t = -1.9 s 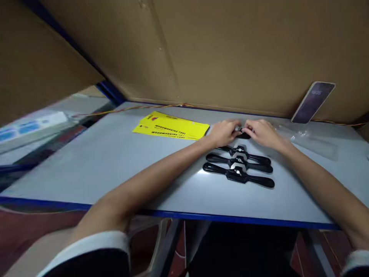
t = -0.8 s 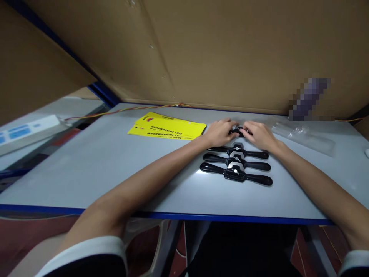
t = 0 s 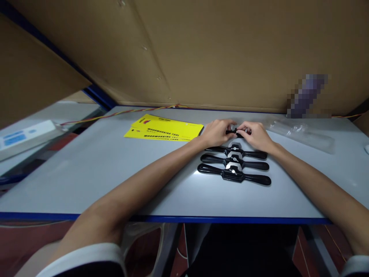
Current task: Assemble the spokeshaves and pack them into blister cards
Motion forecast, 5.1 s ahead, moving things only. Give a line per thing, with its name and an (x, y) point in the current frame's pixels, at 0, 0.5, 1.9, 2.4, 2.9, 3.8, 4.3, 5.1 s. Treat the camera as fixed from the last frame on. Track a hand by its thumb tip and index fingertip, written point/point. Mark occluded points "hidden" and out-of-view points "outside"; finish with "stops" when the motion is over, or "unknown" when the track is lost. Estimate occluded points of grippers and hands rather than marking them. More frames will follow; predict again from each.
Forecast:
right hand: (238, 131)/(237, 132) (239, 131)/(241, 133) (239, 130)/(238, 131) (239, 135)/(239, 137) (238, 134)/(238, 137) (243, 133)/(236, 131) (242, 136)/(235, 137) (231, 128)/(233, 129)

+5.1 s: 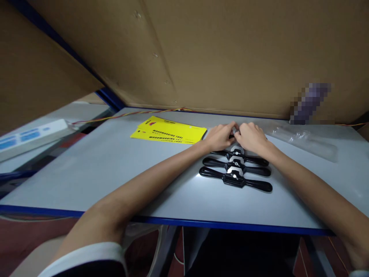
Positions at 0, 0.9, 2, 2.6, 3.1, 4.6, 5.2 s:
black spokeshave: (234, 180) (234, 180) (234, 180) (237, 150) (238, 150) (260, 156) (261, 156)
black spokeshave: (236, 166) (236, 166) (236, 166) (238, 143) stops
black spokeshave: (237, 156) (237, 156) (237, 156) (238, 137) stops
clear plastic blister: (303, 142) (303, 142) (303, 142) (303, 142) (303, 139) (261, 163) (260, 160)
left hand: (232, 138)/(237, 130) (235, 141)/(237, 134) (225, 168)/(235, 133) (227, 147)/(229, 132) (219, 142)/(219, 137) (193, 121)/(189, 123) (197, 112)/(189, 114)
right hand: (233, 132)/(236, 134) (235, 129)/(235, 139) (252, 157)/(254, 146) (250, 151)/(247, 137) (290, 136)/(294, 126) (267, 154)/(255, 153) (257, 148)/(256, 152)

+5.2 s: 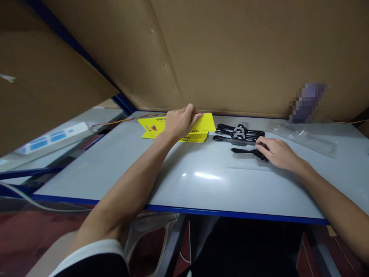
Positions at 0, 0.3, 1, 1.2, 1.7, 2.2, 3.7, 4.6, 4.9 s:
black spokeshave: (261, 153) (264, 154) (270, 151) (270, 152) (265, 152) (255, 152) (232, 158) stops
black spokeshave: (239, 140) (239, 140) (239, 140) (239, 140) (239, 140) (239, 140) (239, 140) (237, 133) (259, 118)
yellow backing card: (178, 123) (198, 138) (206, 147) (201, 147) (205, 152) (210, 152) (230, 160) stops
yellow backing card: hidden (189, 134) (203, 131) (203, 131) (203, 131) (203, 131) (202, 130) (183, 140) (208, 131)
clear plastic blister: (259, 157) (262, 158) (268, 155) (268, 157) (264, 157) (256, 157) (232, 158) stops
clear plastic blister: (304, 138) (304, 138) (304, 138) (304, 138) (304, 138) (304, 138) (298, 135) (233, 129) (255, 116)
left hand: (201, 114)/(194, 115) (224, 134)/(213, 135) (229, 154)/(229, 137) (226, 157)/(230, 139) (236, 156)/(233, 138) (245, 161)/(234, 146) (217, 136)/(215, 133) (225, 126)/(220, 124) (215, 123)/(208, 111)
right hand: (257, 145)/(257, 149) (260, 143)/(259, 150) (264, 140)/(265, 148) (264, 142)/(266, 150) (261, 142)/(260, 147) (252, 147)/(246, 145) (303, 140)/(305, 127) (248, 145)/(245, 131) (257, 130)/(264, 134)

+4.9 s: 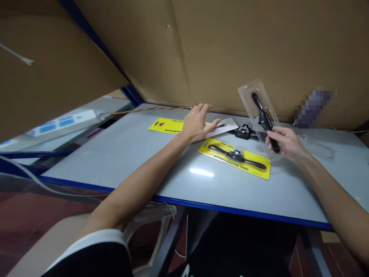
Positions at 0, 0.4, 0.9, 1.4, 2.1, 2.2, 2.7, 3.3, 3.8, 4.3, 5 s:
black spokeshave: (265, 121) (276, 123) (262, 150) (264, 144) (265, 144) (264, 145) (255, 143) (259, 141) hidden hidden hidden
yellow backing card: (213, 129) (203, 117) (197, 124) (197, 123) (202, 128) (203, 129) (217, 135) (221, 137) (234, 139) (238, 139) (236, 143)
clear plastic blister: (262, 118) (280, 113) (261, 150) (263, 144) (263, 144) (263, 144) (256, 144) (258, 142) (248, 142) (241, 140) (238, 144)
left hand: (221, 121)/(215, 109) (215, 128)/(213, 102) (224, 127)/(214, 118) (223, 129)/(212, 120) (227, 135)/(219, 126) (228, 136)/(221, 126) (234, 140)/(232, 132) (239, 139)/(225, 134) (253, 143)/(241, 136) (208, 111)/(205, 113) (200, 127)/(199, 119)
right hand: (263, 132)/(268, 136) (273, 137)/(272, 131) (260, 143)/(265, 151) (264, 138)/(269, 150) (266, 137)/(270, 147) (265, 137)/(269, 147) (264, 148)/(262, 139) (258, 146)/(261, 140) (256, 144)/(260, 135) (267, 143)/(260, 136) (260, 152)/(251, 152)

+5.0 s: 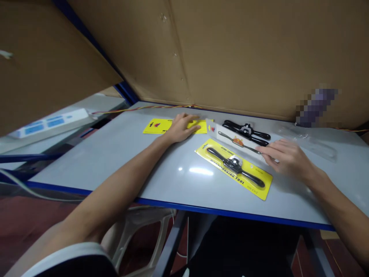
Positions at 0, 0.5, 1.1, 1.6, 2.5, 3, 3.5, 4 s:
black spokeshave: (246, 134) (246, 134) (246, 134) (243, 136) (255, 125) (255, 129) (260, 124) (266, 127)
yellow backing card: (175, 125) (175, 125) (175, 125) (175, 125) (175, 125) (178, 125) (178, 114) (201, 107)
clear plastic blister: (307, 142) (307, 142) (307, 142) (306, 137) (251, 116) (254, 127) (257, 121) (264, 120)
left hand: (200, 127)/(199, 118) (226, 161)/(233, 143) (241, 153)/(241, 142) (229, 133)/(232, 131) (247, 119)/(239, 115) (209, 116)/(205, 115) (204, 106)/(196, 101) (211, 117)/(212, 108)
right hand: (265, 153)/(254, 153) (270, 135)/(274, 136) (303, 133)/(311, 129) (305, 136)/(308, 133) (256, 137)/(249, 127) (255, 136)/(256, 138) (258, 128)/(264, 133) (266, 124)/(261, 117)

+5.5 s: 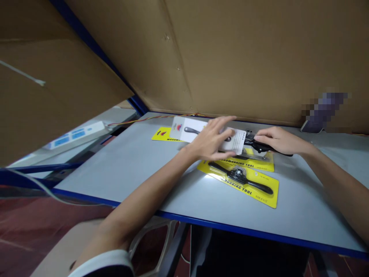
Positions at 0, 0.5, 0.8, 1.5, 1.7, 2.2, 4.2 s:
black spokeshave: (261, 145) (268, 146) hidden hidden hidden hidden (250, 147)
yellow backing card: (208, 135) (232, 126) (250, 143) (248, 141) (247, 132) (249, 136) (249, 149)
clear plastic blister: (261, 147) (274, 154) (254, 146) (250, 143) (249, 136) (250, 138) (250, 148)
left hand: (234, 153)/(231, 136) (215, 115)/(204, 102) (235, 132)/(226, 113) (228, 132)/(226, 112) (245, 166)/(251, 148) (249, 171)/(251, 165) (207, 119)/(201, 123)
right hand: (252, 137)/(258, 146) (261, 122)/(254, 142) (252, 124)/(243, 142) (246, 148)/(242, 138) (245, 135)/(244, 129) (244, 134)/(244, 135) unknown

